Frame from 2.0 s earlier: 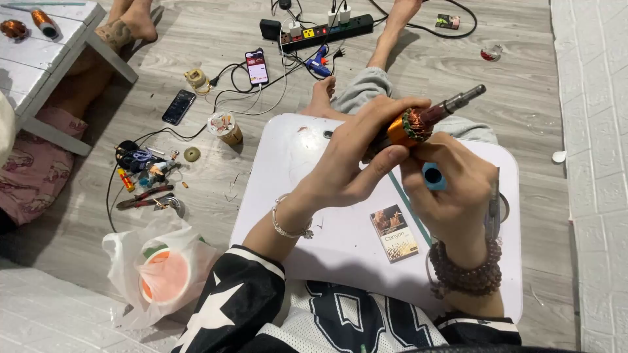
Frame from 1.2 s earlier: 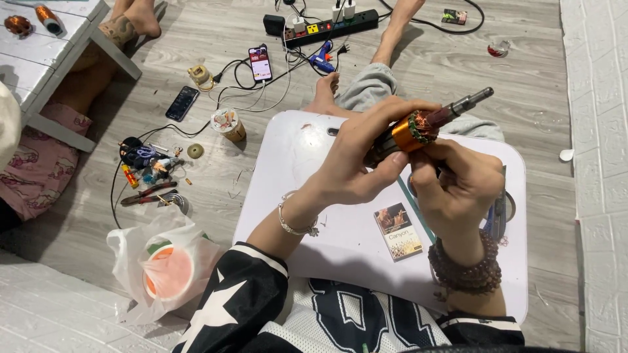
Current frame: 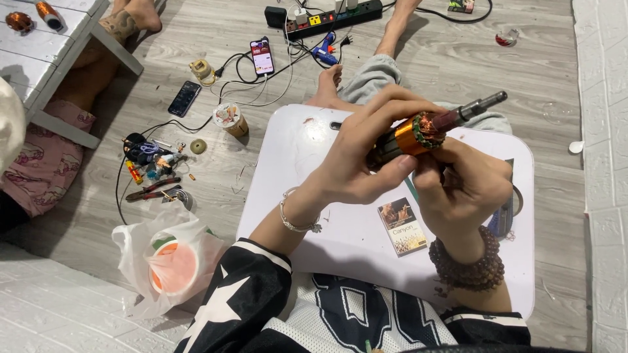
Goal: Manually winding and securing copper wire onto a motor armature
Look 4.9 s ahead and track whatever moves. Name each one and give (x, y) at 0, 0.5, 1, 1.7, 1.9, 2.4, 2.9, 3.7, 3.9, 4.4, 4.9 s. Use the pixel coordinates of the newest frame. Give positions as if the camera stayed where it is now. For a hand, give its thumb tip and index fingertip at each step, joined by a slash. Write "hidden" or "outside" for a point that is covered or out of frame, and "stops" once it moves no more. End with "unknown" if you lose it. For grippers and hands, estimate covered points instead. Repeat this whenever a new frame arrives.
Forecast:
copper-wound motor armature with steel shaft: (420, 133) (428, 120) (420, 123) (429, 126) (431, 124) (426, 124) (428, 124) (419, 128) (416, 129) (420, 130) (425, 125)
left hand: (412, 166)/(437, 111) (417, 134)/(441, 92) (406, 159)/(433, 100) (420, 153)/(444, 98) (414, 142)/(442, 96) (419, 147)/(439, 101) (417, 143)/(437, 95) (414, 147)/(434, 104) (417, 159)/(436, 104) (415, 156)/(439, 108) (415, 146)/(437, 94)
right hand: (416, 162)/(423, 140) (427, 151)/(425, 136) (422, 152)/(425, 144) (420, 160)/(429, 135) (422, 164)/(426, 138) (426, 158)/(425, 135) (425, 155)/(427, 137) (418, 159)/(420, 141) (414, 159)/(417, 138) (419, 161)/(425, 154) (415, 162)/(425, 148)

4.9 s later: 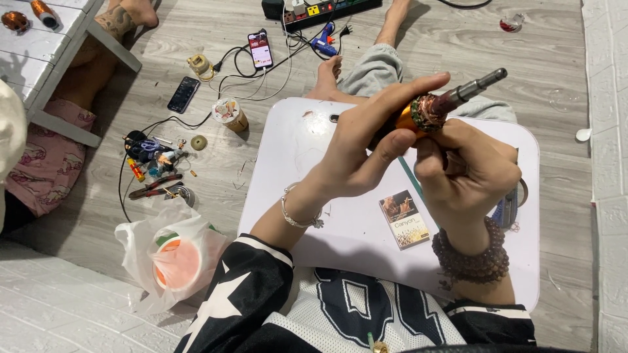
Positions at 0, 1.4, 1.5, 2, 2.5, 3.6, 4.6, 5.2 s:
copper-wound motor armature with steel shaft: (423, 115) (421, 119) (421, 122) (416, 125) (420, 133) (411, 135) (413, 145) (420, 151)
left hand: (413, 138)/(434, 82) (411, 142)/(432, 87) (414, 143)/(432, 91) (412, 146)/(425, 92) (415, 158)/(428, 101) (411, 161)/(416, 109) (408, 170)/(419, 115) (421, 176)/(429, 123)
right hand: (413, 155)/(424, 139) (437, 135)/(441, 135) (430, 146)/(449, 127) (416, 157)/(445, 147) (421, 166)/(447, 149) (406, 160)/(436, 148) (423, 169)/(444, 153) (420, 178)/(444, 160)

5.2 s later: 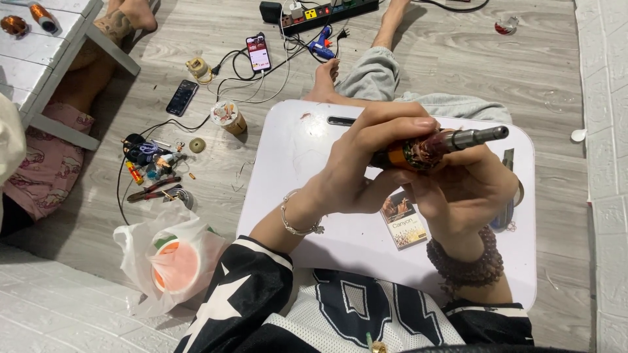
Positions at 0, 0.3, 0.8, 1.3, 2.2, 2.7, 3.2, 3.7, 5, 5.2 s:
copper-wound motor armature with steel shaft: (416, 153) (416, 153) (417, 154) (422, 145) (424, 138) (423, 135) (423, 131) (429, 138) (424, 149) (420, 152)
left hand: (417, 177)/(424, 126) (418, 175)/(422, 127) (396, 166)/(425, 122) (399, 156)/(424, 106) (399, 156)/(431, 105) (398, 153)/(425, 101) (400, 151)/(424, 97) (401, 158)/(435, 104) (399, 174)/(435, 119) (398, 182)/(433, 126)
right hand: (416, 180)/(439, 162) (415, 182)/(438, 164) (422, 178)/(446, 164) (426, 171)/(448, 159) (427, 197)/(452, 161) (432, 161)/(452, 157) (429, 195)/(451, 159) (433, 191)/(457, 155) (427, 174)/(448, 151) (425, 203)/(449, 159)

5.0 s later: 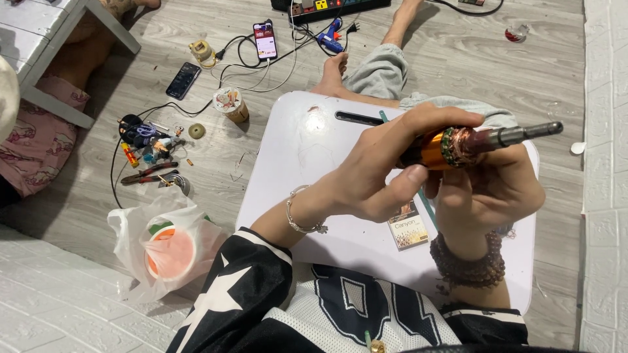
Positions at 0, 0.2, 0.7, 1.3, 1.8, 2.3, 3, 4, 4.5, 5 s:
copper-wound motor armature with steel shaft: (447, 148) (444, 151) (438, 144) (434, 142) (436, 131) (436, 122) (427, 88) (432, 92) (442, 100) (441, 113)
left hand: (421, 172)/(466, 117) (418, 180)/(464, 124) (422, 178)/(459, 118) (432, 175)/(462, 116) (429, 156)/(455, 98) (425, 141)/(456, 94) (414, 96)/(442, 61) (425, 112)/(440, 55) (444, 122)/(461, 65) (431, 137)/(464, 81)
right hand: (447, 174)/(470, 152) (444, 204)/(471, 159) (437, 178)/(462, 162) (437, 173)/(455, 164) (437, 163)/(457, 151) (440, 150)/(474, 125) (450, 115)/(460, 100) (427, 126)/(442, 125) (444, 121)/(452, 128) (440, 141)/(457, 135)

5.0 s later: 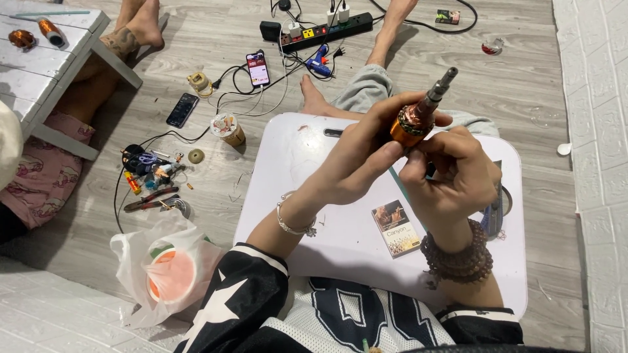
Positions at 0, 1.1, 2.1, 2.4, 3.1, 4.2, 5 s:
copper-wound motor armature with steel shaft: (411, 126) (393, 132) (392, 134) (392, 137) (392, 154) (388, 151) (398, 159)
left hand: (403, 148)/(425, 97) (396, 160)/(390, 104) (403, 159)/(386, 112) (406, 160)/(389, 116) (415, 182)/(385, 141) (408, 177)/(374, 140) (412, 187)/(385, 139)
right hand: (415, 151)/(429, 144) (405, 162)/(412, 148) (417, 159)/(423, 151) (416, 158)/(415, 154) (412, 170)/(434, 160) (411, 176)/(421, 159) (411, 174)/(426, 170)

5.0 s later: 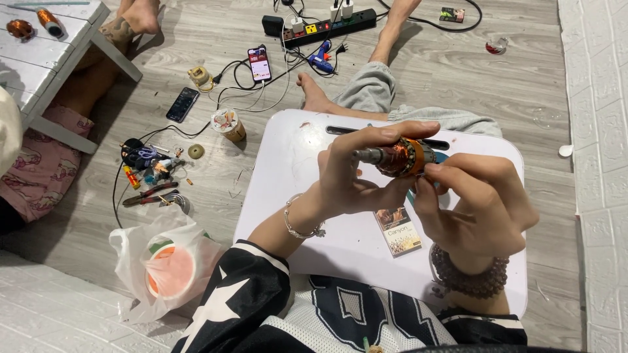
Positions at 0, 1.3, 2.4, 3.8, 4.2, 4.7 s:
copper-wound motor armature with steel shaft: (405, 158) (410, 158) (424, 169) (420, 170) (420, 172) (416, 165)
left hand: (419, 187)/(394, 138) (419, 189)/(409, 128) (412, 202)/(421, 139) (412, 203)/(423, 137) (412, 204)/(425, 141) (410, 196)/(419, 137)
right hand: (417, 173)/(433, 169) (425, 177)/(441, 176) (425, 206)/(447, 185) (421, 198)/(435, 187) (423, 200)/(437, 188) (419, 197)/(433, 180)

